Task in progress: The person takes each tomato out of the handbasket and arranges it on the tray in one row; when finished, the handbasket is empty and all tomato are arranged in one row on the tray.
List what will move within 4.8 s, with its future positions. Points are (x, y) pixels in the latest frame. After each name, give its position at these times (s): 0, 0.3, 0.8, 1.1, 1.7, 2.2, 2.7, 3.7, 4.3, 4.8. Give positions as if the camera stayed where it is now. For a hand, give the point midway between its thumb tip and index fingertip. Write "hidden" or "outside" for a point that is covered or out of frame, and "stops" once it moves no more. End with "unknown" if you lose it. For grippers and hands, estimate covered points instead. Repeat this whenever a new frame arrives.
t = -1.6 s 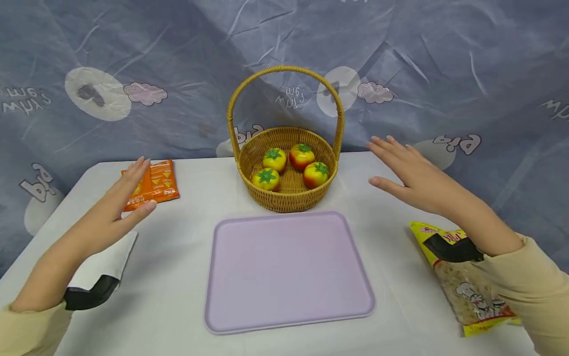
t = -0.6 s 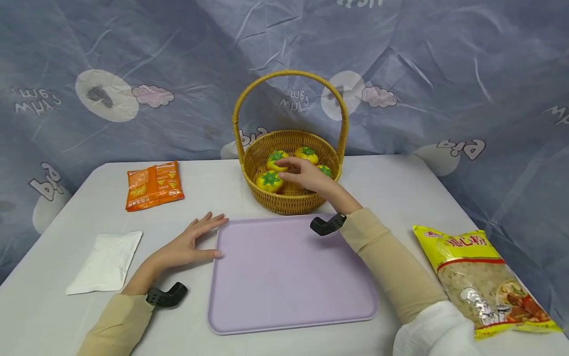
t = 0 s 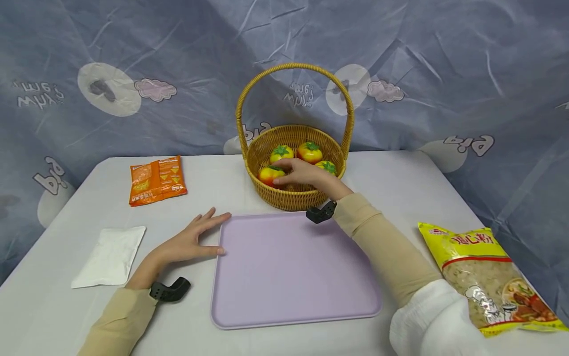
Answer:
yellow-red tomato: (271, 176) (271, 176) (267, 171) (245, 240) (228, 289) (227, 286) stops
right hand: (279, 173) (279, 173) (275, 170) (250, 239) (235, 289) (234, 282) (253, 224) (290, 132) (284, 153) (280, 154)

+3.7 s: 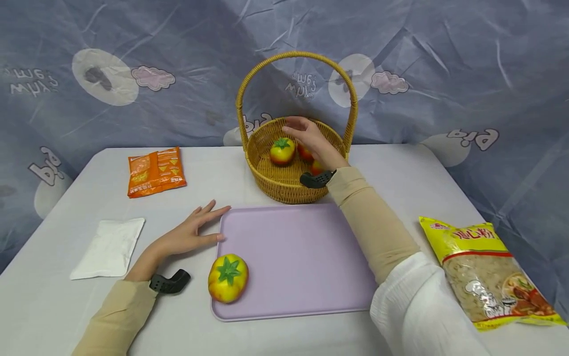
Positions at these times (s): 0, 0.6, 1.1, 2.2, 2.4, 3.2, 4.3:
yellow-red tomato: (283, 151) (280, 153) (275, 152) (269, 164) (269, 164) (281, 211) (269, 273)
right hand: (291, 124) (285, 146) (281, 147) (273, 157) (274, 155) (290, 200) (290, 214)

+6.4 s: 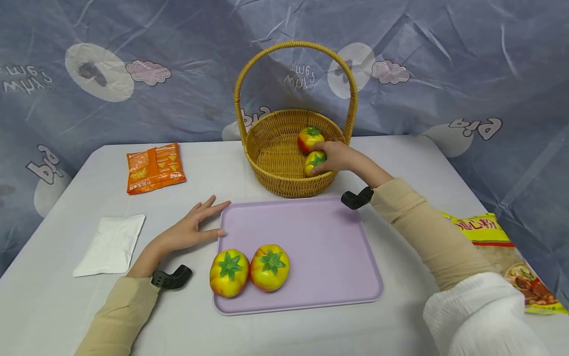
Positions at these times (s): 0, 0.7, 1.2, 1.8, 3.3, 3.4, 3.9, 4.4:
yellow-red tomato: (317, 164) (309, 157) (312, 182) (310, 253) (312, 262) stops
right hand: (316, 161) (307, 154) (312, 176) (305, 246) (305, 170) (304, 142) (321, 112) (317, 125)

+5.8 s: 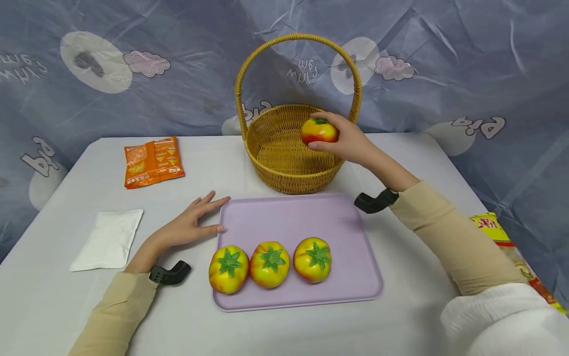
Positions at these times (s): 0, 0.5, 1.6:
yellow-red tomato: (319, 133) (342, 199) (352, 245)
right hand: (317, 131) (340, 199) (351, 250)

